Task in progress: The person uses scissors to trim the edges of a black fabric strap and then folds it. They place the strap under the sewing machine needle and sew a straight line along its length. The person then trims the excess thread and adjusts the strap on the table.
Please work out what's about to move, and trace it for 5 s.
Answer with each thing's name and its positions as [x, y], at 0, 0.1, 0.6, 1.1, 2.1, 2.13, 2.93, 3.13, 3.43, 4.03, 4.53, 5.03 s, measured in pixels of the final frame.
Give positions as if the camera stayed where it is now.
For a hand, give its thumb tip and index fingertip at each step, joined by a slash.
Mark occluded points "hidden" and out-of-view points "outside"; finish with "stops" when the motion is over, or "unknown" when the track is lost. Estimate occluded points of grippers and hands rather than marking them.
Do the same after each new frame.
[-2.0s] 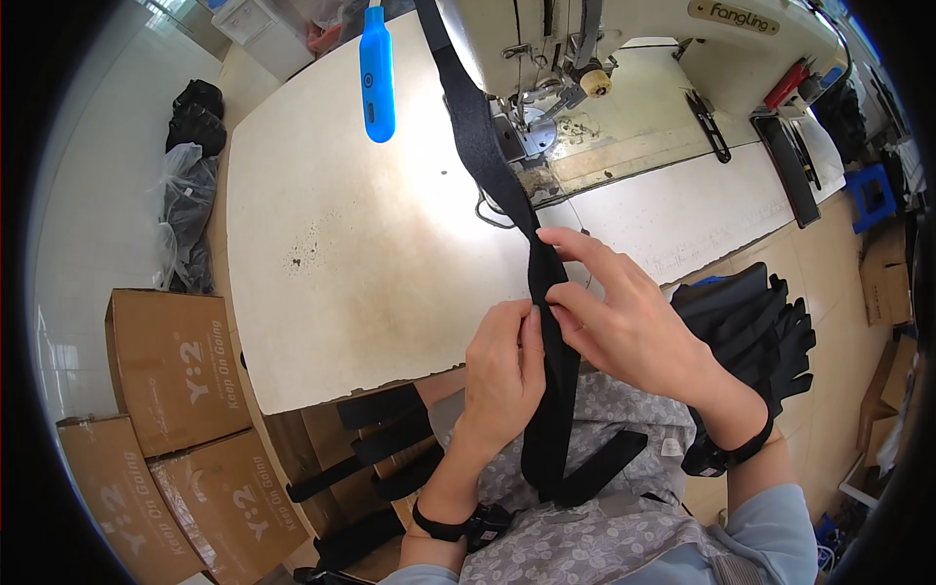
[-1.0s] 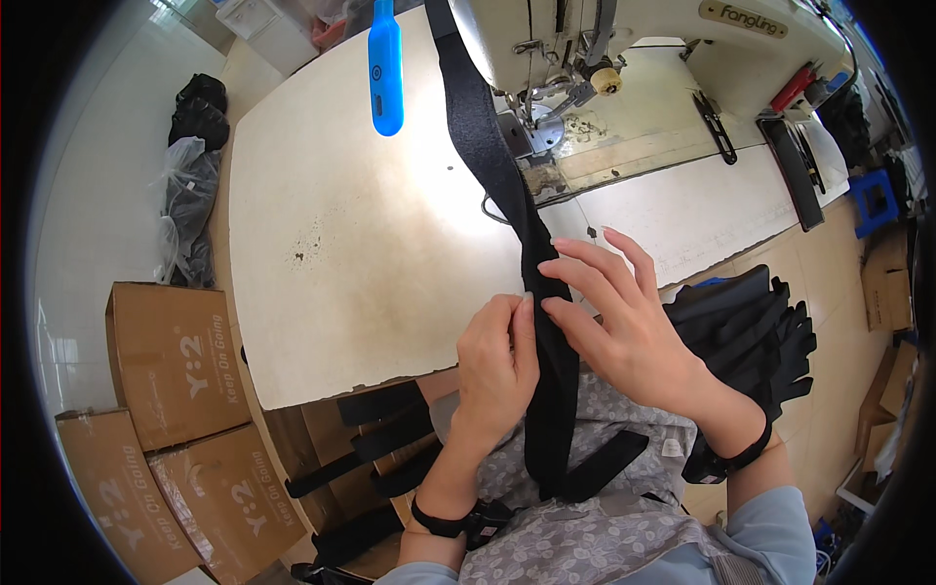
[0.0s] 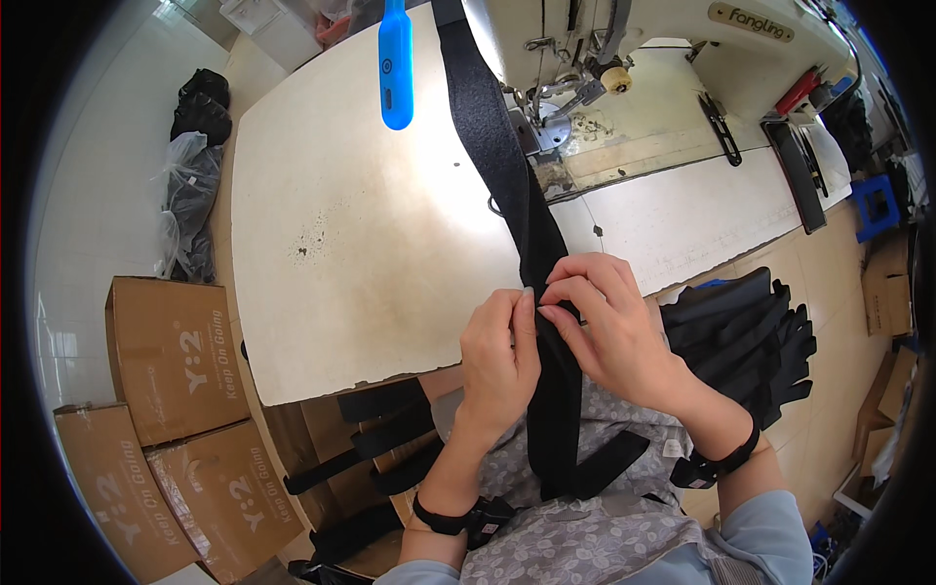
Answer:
long wide black fabric strap: [540, 260] [540, 260] [538, 261] [528, 259] [531, 263] [532, 263] [539, 264] [539, 264] [540, 266] [546, 261] [554, 257] [546, 238]
short narrow black strip: [556, 300] [556, 300] [556, 297] [549, 296] [557, 308] [557, 308] [564, 308] [564, 308] [565, 310] [575, 336] hidden hidden
left hand: [527, 299]/[527, 307] [530, 300]/[528, 307] [534, 299]/[530, 310] [515, 291]/[517, 307] [516, 293]/[517, 307] [516, 292]/[518, 307] [520, 290]/[518, 311] [519, 290]/[519, 313] [518, 289]/[518, 313] [542, 293]/[532, 295] [562, 306]/[565, 269] [572, 311]/[575, 254]
right hand: [554, 315]/[555, 299] [552, 313]/[554, 299] [557, 310]/[558, 298] [561, 314]/[561, 305] [580, 377]/[572, 356] [578, 376]/[571, 356] [582, 377]/[578, 356] [577, 375]/[576, 352] [577, 378]/[577, 357] [595, 390]/[590, 384] [610, 415]/[604, 413] [606, 441]/[602, 437]

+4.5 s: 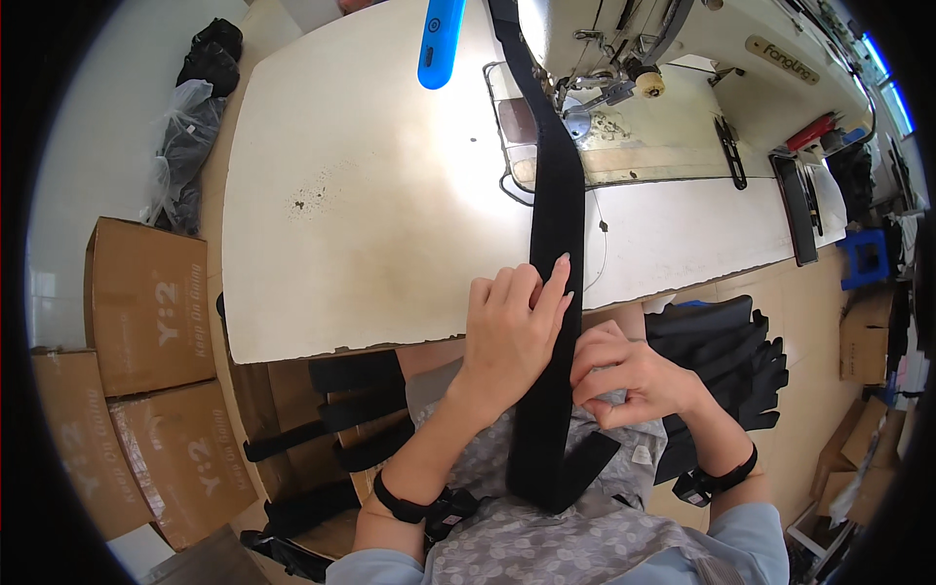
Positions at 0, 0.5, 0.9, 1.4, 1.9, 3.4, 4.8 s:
long wide black fabric strap: [557, 246] [553, 225] [533, 237] [526, 235] [534, 227] [536, 220] [520, 219]
black thread snips: [730, 152] [730, 152] [730, 152] [730, 152] [731, 146] [589, 177] [712, 170]
short narrow black strip: hidden hidden hidden [581, 415] [557, 444] stops
left hand: [557, 296]/[567, 259] [567, 302]/[581, 244] [550, 198]/[542, 164] [533, 174]/[529, 169] [529, 181]/[526, 176] [523, 202]/[519, 204] [455, 378]/[484, 311]
right hand: [592, 410]/[587, 408] [585, 436]/[582, 432] [582, 431]/[581, 422] [588, 404]/[589, 394] [731, 165]/[742, 159] [571, 194]/[584, 166] [702, 183]/[717, 157]

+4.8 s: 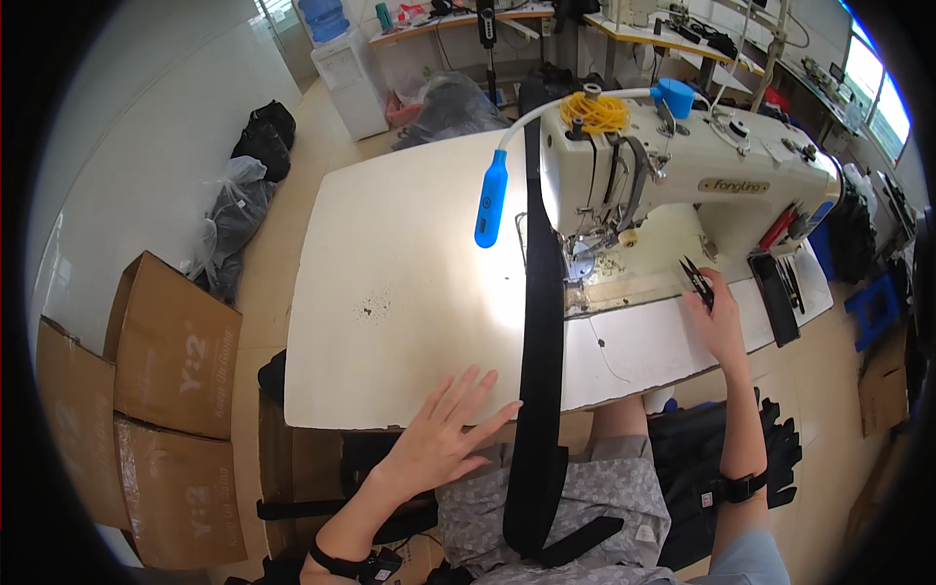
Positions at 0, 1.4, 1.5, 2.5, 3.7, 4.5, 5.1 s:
long wide black fabric strap: [543, 336] [542, 305] [540, 304] [549, 307] [547, 306] [561, 336] [449, 369]
black thread snips: [699, 284] [717, 250] stops
left hand: [484, 458]/[512, 404] [509, 293]/[528, 275] [506, 289]/[524, 272] [515, 287]/[494, 257] [553, 325]/[518, 255] [537, 346]/[526, 334] [217, 423]/[215, 414]
right hand: [691, 296]/[705, 271] [610, 397]/[607, 341] [621, 382]/[615, 330] [674, 425]/[671, 380] [581, 426]/[592, 355] [719, 397]/[715, 344] [621, 461]/[588, 410]

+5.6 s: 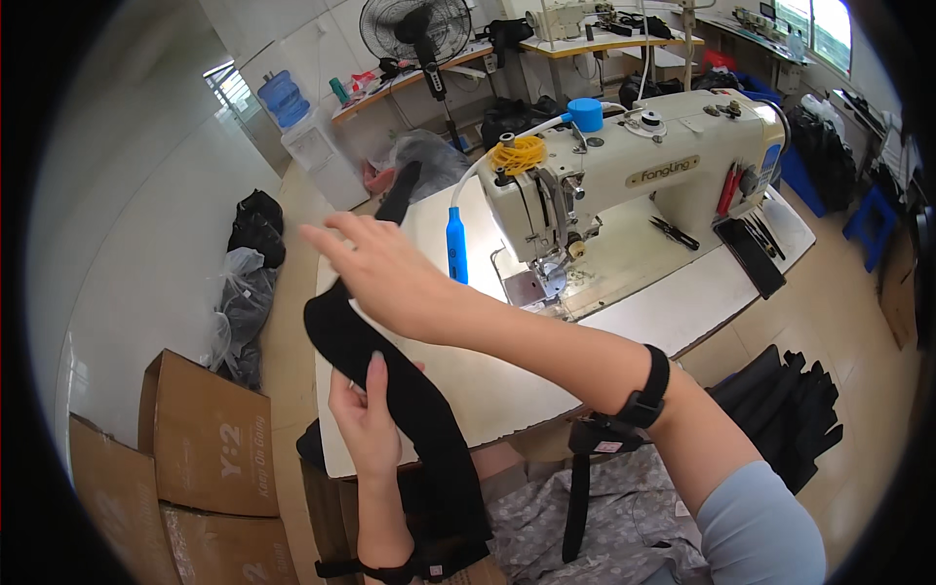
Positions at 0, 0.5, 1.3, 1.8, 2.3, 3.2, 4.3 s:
long wide black fabric strap: [383, 373] [552, 367] [554, 363] [560, 361] [565, 361] [576, 377] [578, 373]
left hand: [383, 361]/[385, 347] [548, 357]/[545, 353] [539, 325]/[524, 290] [556, 338]/[531, 294] [557, 330]/[528, 287] [573, 372]/[560, 326] [583, 376]/[557, 331]
right hand: [357, 269]/[320, 230] [574, 436]/[572, 406] [587, 435]/[588, 381] [590, 423]/[582, 381] [596, 413]/[591, 373] [571, 438]/[600, 367] [574, 440]/[604, 371]

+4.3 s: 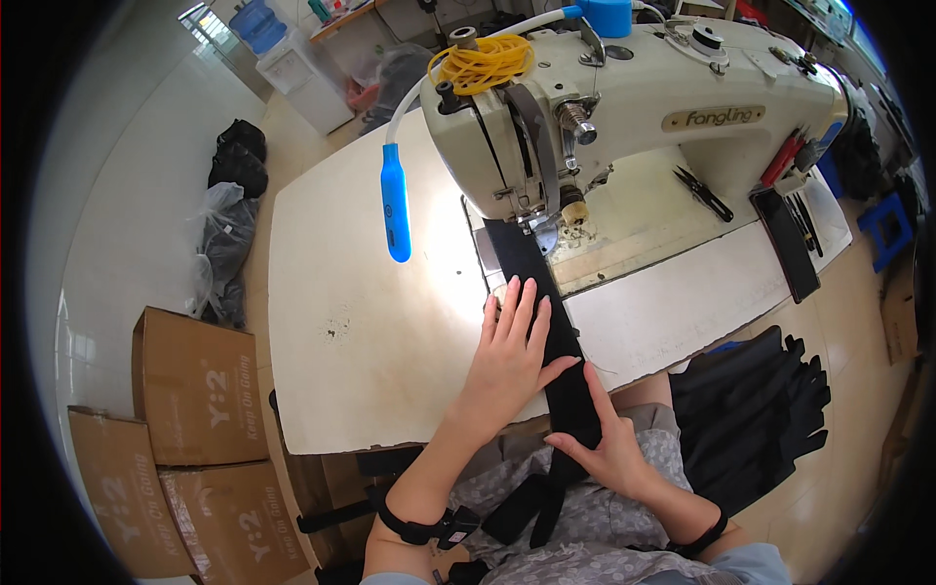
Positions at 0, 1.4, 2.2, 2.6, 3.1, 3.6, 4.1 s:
long wide black fabric strap: [563, 358] [550, 343] [553, 356] [562, 377] [561, 373] [549, 347] [551, 340]
left hand: [569, 360]/[542, 301] [552, 322]/[525, 263] [555, 332]/[531, 270] unknown
right hand: [549, 441]/[595, 359] [554, 425]/[580, 358] [565, 436]/[595, 367] [574, 462]/[605, 394] [569, 457]/[601, 389] [560, 432]/[589, 365] [559, 421]/[588, 356]

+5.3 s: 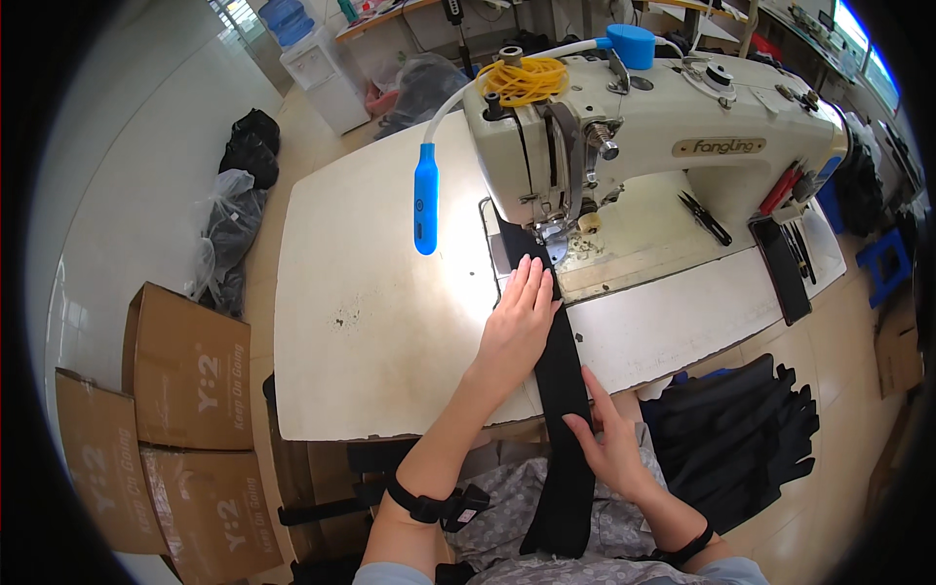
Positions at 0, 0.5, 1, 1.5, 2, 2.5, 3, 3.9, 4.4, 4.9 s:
long wide black fabric strap: [556, 329] [556, 306] [547, 286] [541, 282] [540, 282] [536, 273] [534, 269] [556, 270] [557, 267] [549, 262]
left hand: [554, 303]/[546, 274] [557, 312]/[545, 286] [564, 333]/[551, 305] [565, 333]/[551, 304] [566, 332]/[550, 302] [566, 335]/[552, 306] [568, 334]/[552, 304] [611, 313]/[589, 292] [624, 302]/[596, 280] [556, 307]/[539, 264]
right hand: [567, 420]/[589, 366] [570, 419]/[591, 366] [571, 420]/[590, 367] [571, 419]/[591, 366] [572, 420]/[590, 366] [573, 424]/[592, 369] [590, 414]/[599, 363] [596, 249]/[600, 260] [705, 444]/[675, 426] [801, 300]/[784, 286]

